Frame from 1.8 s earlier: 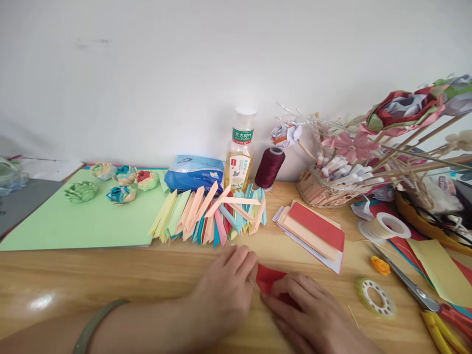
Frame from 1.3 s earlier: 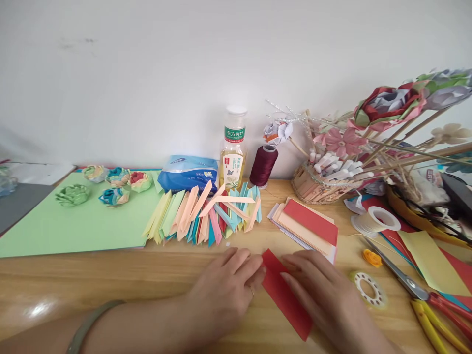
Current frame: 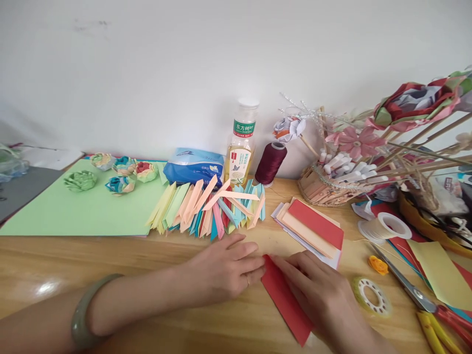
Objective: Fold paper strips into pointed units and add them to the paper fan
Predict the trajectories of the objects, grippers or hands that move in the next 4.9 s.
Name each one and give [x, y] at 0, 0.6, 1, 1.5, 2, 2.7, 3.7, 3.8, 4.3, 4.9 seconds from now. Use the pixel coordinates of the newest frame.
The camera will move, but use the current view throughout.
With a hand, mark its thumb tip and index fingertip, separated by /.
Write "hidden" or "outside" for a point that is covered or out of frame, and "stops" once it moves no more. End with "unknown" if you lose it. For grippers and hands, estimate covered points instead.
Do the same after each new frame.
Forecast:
red paper strip: [287, 300] [287, 304] [286, 304] [286, 305] [291, 301] [273, 272] [273, 260] stops
left hand: [258, 274]/[264, 270] [259, 273]/[265, 267] [255, 274]/[268, 269] [257, 276]/[267, 270] [256, 276]/[265, 269] [266, 296]/[264, 295] [259, 281]/[259, 279] [260, 283]/[259, 280] [258, 286]/[252, 289] [258, 283]/[256, 286]
right hand: [287, 273]/[270, 259] [291, 279]/[272, 267] [292, 281]/[275, 272] [289, 283]/[271, 271] [303, 282]/[285, 274] [293, 291]/[286, 297] [281, 281]/[274, 281] [280, 278]/[274, 281] [277, 269]/[280, 281] [276, 267]/[279, 280]

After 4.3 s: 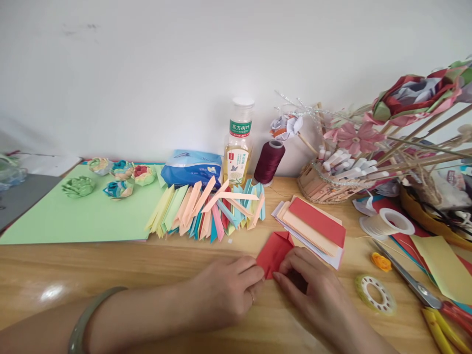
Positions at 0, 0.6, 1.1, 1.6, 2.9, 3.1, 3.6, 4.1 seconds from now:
red paper strip: [271, 259] [271, 258] [271, 257] [271, 258] [286, 297] [286, 297] [285, 301] [285, 302]
left hand: [259, 287]/[254, 291] [260, 284]/[258, 287] [262, 287]/[268, 279] [261, 291]/[266, 283] [261, 275]/[264, 275] [261, 274]/[262, 274] [260, 275]/[267, 273] [260, 278]/[270, 274]
right hand: [279, 269]/[283, 282] [278, 268]/[281, 280] [277, 267]/[280, 279] [277, 266]/[279, 276] [284, 265]/[278, 262] [288, 265]/[278, 267] [299, 288]/[279, 281] [299, 289]/[278, 276]

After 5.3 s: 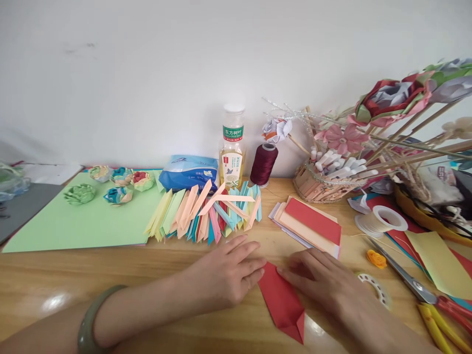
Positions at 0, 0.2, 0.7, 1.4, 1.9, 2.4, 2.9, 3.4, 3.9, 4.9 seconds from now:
red paper strip: [282, 300] [279, 278] [271, 268] [271, 268] [271, 261] [271, 262] [272, 263] [272, 262] [273, 263] [269, 285]
left hand: [258, 277]/[264, 272] [253, 274]/[258, 268] [260, 280]/[254, 279] [255, 274]/[255, 277] [257, 265]/[258, 276] [254, 266]/[255, 270] [253, 268]/[255, 271] [271, 278]/[280, 274] [261, 281]/[261, 275] [265, 290]/[266, 264]
right hand: [296, 282]/[281, 281] [322, 274]/[303, 271] [295, 278]/[282, 268] [294, 280]/[290, 280] [293, 269]/[293, 281] [290, 267]/[291, 276] [295, 266]/[290, 274] [307, 287]/[282, 279] [321, 297]/[287, 281] [296, 289]/[272, 271]

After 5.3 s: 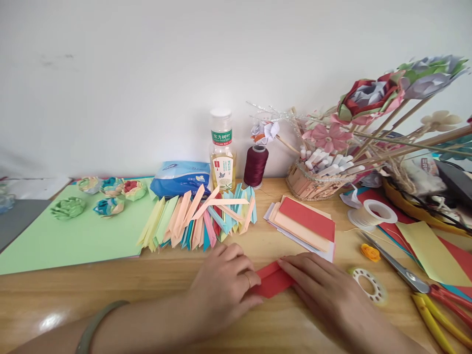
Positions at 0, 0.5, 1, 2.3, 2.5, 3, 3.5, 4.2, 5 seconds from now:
red paper strip: [271, 280] [272, 280] [270, 274] [273, 272] stops
left hand: [265, 298]/[260, 286] [269, 298]/[259, 291] [262, 283]/[260, 290] [262, 274]/[260, 285] [259, 276]/[257, 283] [266, 278]/[276, 280] [259, 302]/[273, 288] [258, 305]/[272, 287] [254, 307]/[270, 288]
right hand: [300, 281]/[279, 268] [294, 271]/[287, 276] [290, 267]/[288, 278] [293, 265]/[289, 276] [291, 264]/[291, 276] [289, 265]/[290, 276] [291, 262]/[289, 272] [290, 260]/[290, 272] [291, 325]/[272, 274]

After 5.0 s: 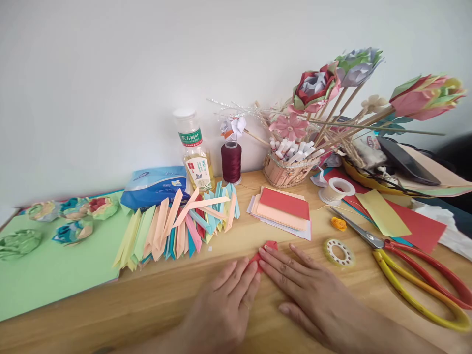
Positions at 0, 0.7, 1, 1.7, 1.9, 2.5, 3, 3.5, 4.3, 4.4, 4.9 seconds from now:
red paper strip: [260, 259] [256, 266] [257, 268] [254, 261] [255, 260] [259, 250] [255, 256] [255, 264] [236, 233] [239, 231] [237, 251]
left hand: [245, 297]/[259, 276] [241, 303]/[252, 282] [254, 287]/[254, 284] [240, 264]/[247, 269] [238, 262]/[247, 269] [247, 264]/[257, 255] [232, 286]/[245, 272] [233, 274]/[244, 273] [241, 224]/[239, 228] [246, 225]/[244, 228] [247, 228]/[260, 247]
right hand: [280, 304]/[258, 262] [285, 281]/[265, 253] [279, 264]/[264, 258] [262, 244]/[266, 252] [263, 244]/[266, 253] [261, 241]/[267, 249] [264, 237]/[269, 246] [276, 228]/[269, 234] [242, 235]/[243, 253] [241, 232]/[241, 250] [243, 244]/[251, 265]

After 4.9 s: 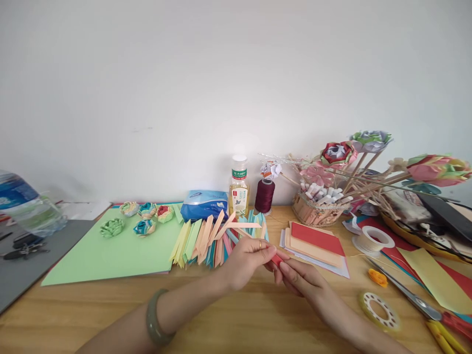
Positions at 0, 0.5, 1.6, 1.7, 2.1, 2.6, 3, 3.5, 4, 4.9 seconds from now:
red paper strip: [278, 259] [279, 280] [264, 222] [262, 227] [244, 234] stops
red paper strip: [317, 239] [317, 239] [317, 239] [317, 239] [317, 239] [305, 234] [313, 243] [300, 287] [286, 312] [291, 310]
peach folded paper unit: [246, 225] [246, 225] [234, 235] stops
peach folded paper unit: [263, 232] [263, 232] [263, 232] [263, 232] [261, 241] [265, 244] stops
left hand: [284, 247]/[291, 270] [274, 269]/[278, 282] [229, 224]/[240, 235] [224, 218]/[240, 224] [201, 240]/[217, 229] [228, 271]/[237, 236] [251, 262]/[250, 233] [282, 301]/[286, 289] [267, 319]/[269, 333] [260, 305]/[266, 308]
right hand: [278, 262]/[282, 288] [276, 276]/[285, 301] [271, 226]/[274, 238] [264, 229]/[270, 244] [258, 237]/[252, 233] [302, 233]/[297, 229] [342, 262]/[321, 251] [330, 306]/[302, 288] [311, 324]/[301, 324] [316, 311]/[320, 313]

